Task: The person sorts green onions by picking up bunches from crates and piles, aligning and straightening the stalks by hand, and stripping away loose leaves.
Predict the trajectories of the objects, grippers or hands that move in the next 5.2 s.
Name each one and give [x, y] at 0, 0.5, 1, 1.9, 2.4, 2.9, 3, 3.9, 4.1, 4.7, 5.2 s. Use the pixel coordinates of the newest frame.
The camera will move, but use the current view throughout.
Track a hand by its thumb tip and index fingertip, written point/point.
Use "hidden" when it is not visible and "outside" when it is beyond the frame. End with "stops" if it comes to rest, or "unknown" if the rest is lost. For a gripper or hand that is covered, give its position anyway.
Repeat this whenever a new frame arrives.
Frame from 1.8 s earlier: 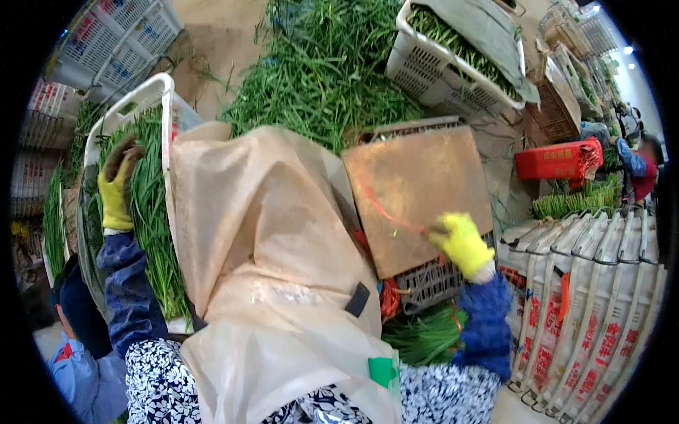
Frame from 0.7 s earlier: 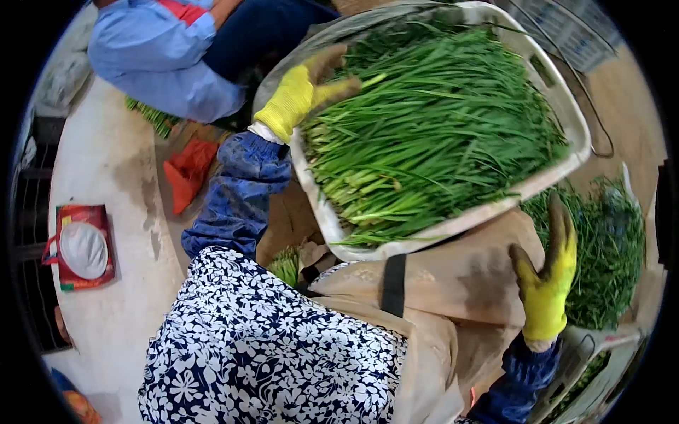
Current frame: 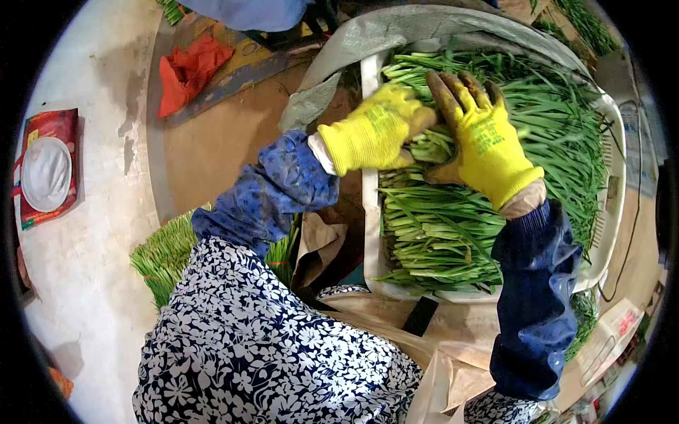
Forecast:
bunch of green onions: [467, 143] [494, 206] [492, 205] [596, 205] [615, 220] [637, 292] [593, 340] [490, 390] [486, 389] [480, 373] [484, 385]
left hand: [401, 161]/[428, 117] [411, 213]/[450, 112] [461, 224]/[492, 171] [457, 179]/[473, 123] [570, 235]/[621, 164] unknown
right hand: [434, 165]/[433, 73] [476, 232]/[499, 173] [476, 215]/[497, 150] [630, 255]/[645, 249] [627, 237]/[637, 227] [611, 379]/[628, 351] [578, 402]/[598, 373] [486, 404]/[497, 405] [487, 381]/[512, 372] [504, 395]/[523, 391] [439, 380]/[447, 367]

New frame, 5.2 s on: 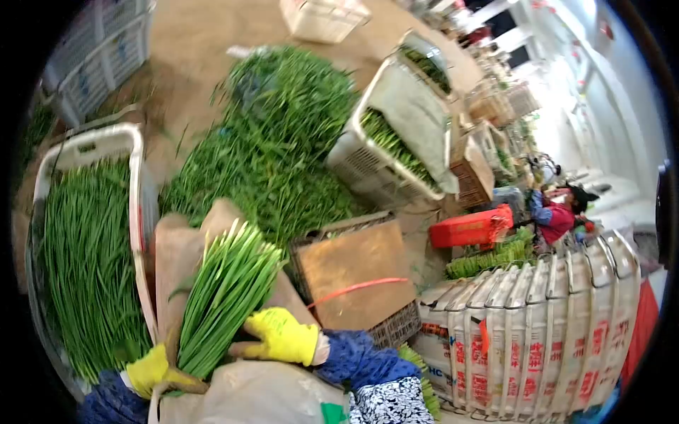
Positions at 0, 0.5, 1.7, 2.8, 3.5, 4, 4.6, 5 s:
bunch of green onions: [223, 297] [206, 209] [249, 186] [267, 196] [206, 270] [196, 305] [204, 318] [208, 318]
left hand: [203, 394]/[199, 336] [200, 261]/[211, 237] [243, 171]/[268, 167] [266, 184]/[276, 189] [191, 364]/[185, 334] [183, 394]/[172, 365] [187, 393]/[173, 360] [190, 392]/[174, 351]
right hand: [236, 347]/[236, 326] [184, 259]/[228, 173] [251, 190]/[258, 188] [251, 237]/[273, 197] [285, 179]/[254, 179] [278, 158]/[270, 168] [218, 213]/[210, 183] [266, 167]/[269, 149]

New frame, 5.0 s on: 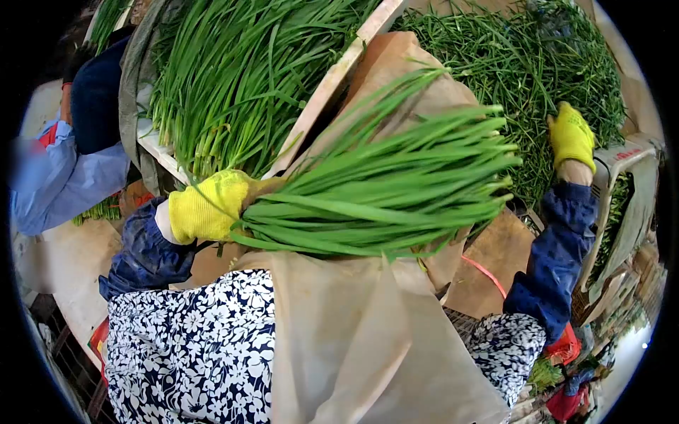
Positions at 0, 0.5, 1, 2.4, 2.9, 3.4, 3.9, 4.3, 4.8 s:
bunch of green onions: [371, 182] [382, 176] [362, 130] [362, 104] [357, 109] [383, 144] [382, 146] [384, 143] [376, 145]
left hand: [263, 238]/[288, 178] [256, 245]/[273, 188] [248, 206]/[259, 165] [247, 203]/[256, 153] [269, 167]/[272, 121] [263, 203]/[281, 155] [268, 204]/[288, 156] [264, 200]/[278, 150] [263, 197]/[282, 154]
right hand: [545, 109]/[558, 98] [550, 55]/[547, 44] [507, 138]/[511, 130] [544, 149]/[567, 143] [514, 124]/[502, 98] [548, 141]/[562, 132] [503, 114]/[494, 98] [525, 144]/[521, 121] [507, 182]/[501, 177]

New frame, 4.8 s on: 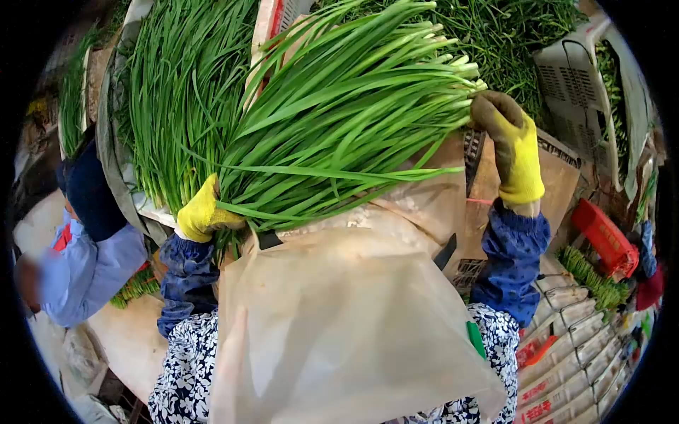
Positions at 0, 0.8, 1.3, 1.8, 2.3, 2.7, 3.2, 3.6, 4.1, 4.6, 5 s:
bunch of green onions: [334, 127] [318, 120] outside [350, 99] [350, 93] [343, 107] [353, 97] [361, 103] [357, 91] [341, 102] [343, 96]
left hand: [247, 222]/[251, 176] [236, 230]/[226, 178] [117, 148]/[169, 21] [239, 184]/[274, 146] [243, 191]/[277, 154] [246, 192]/[282, 155] [249, 195]/[287, 156] [252, 191]/[289, 151] [248, 188]/[282, 146] [247, 191]/[279, 147] [252, 194]/[277, 143]
right hand: [479, 102]/[472, 100] [439, 128]/[436, 128] [514, 36]/[512, 45] [543, 62]/[537, 61] [516, 55]/[525, 60] [461, 5]/[459, 6] outside [559, 44]/[546, 34] [456, 66]/[455, 69] [425, 73]/[409, 39] [430, 45]/[426, 23]

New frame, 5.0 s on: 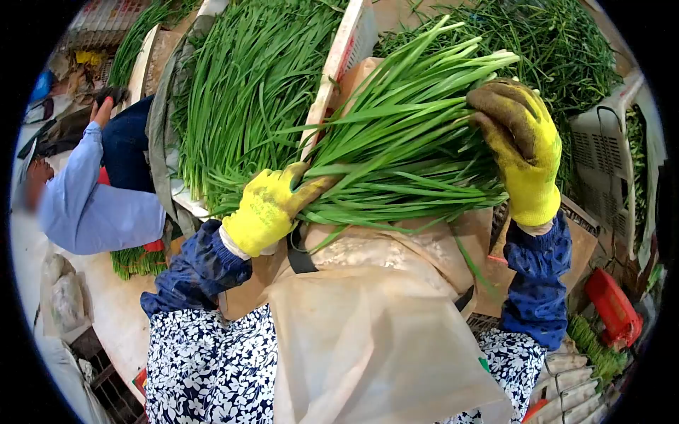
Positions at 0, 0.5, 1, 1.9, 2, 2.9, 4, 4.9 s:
bunch of green onions: [398, 143] [415, 139] [409, 138] [418, 143] [422, 149] [413, 131] [419, 140] [388, 127]
loose green onion leaf: hidden hidden hidden [540, 117] [592, 99] hidden hidden hidden
left hand: [299, 211]/[333, 172] [303, 219]/[332, 176] [303, 217]/[335, 172] [311, 212]/[332, 181] [312, 212]/[332, 183] [306, 217]/[331, 177] [314, 211]/[336, 177] [308, 212]/[305, 155]
right hand: [479, 116]/[480, 98] [489, 145]/[513, 116] [495, 119]/[491, 121] [581, 78]/[565, 82] [602, 74]/[584, 59] [584, 122]/[607, 118] [555, 89]/[556, 75] [461, 75]/[459, 76]

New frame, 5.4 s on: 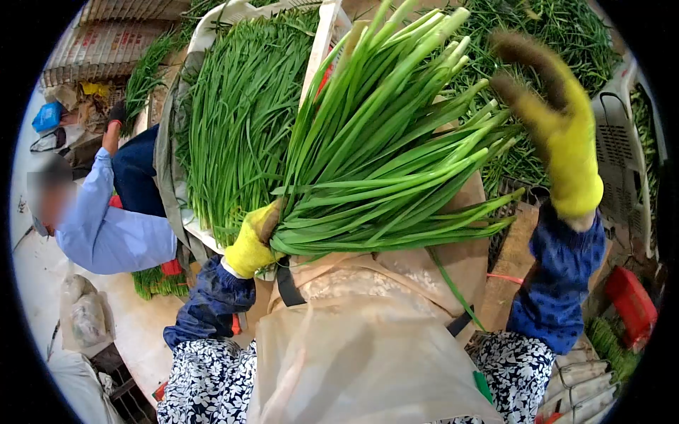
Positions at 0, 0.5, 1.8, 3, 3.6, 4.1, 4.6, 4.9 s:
bunch of green onions: [377, 148] [377, 173] [335, 183] [575, 175] [296, 216] [276, 218] [269, 215] [276, 191]
left hand: [293, 245]/[288, 198] [281, 235]/[281, 197] [235, 221]/[238, 168] [383, 306]/[475, 95] [236, 162]/[279, 132] [229, 200]/[256, 167] [242, 251]/[260, 202] [229, 176]/[255, 122]
right hand: [503, 86]/[507, 58] [486, 179]/[499, 154] [554, 129]/[563, 117] [639, 185]/[584, 119] [369, 296]/[375, 211] [282, 206]/[290, 137] [290, 220]/[314, 149] [287, 213]/[315, 141]

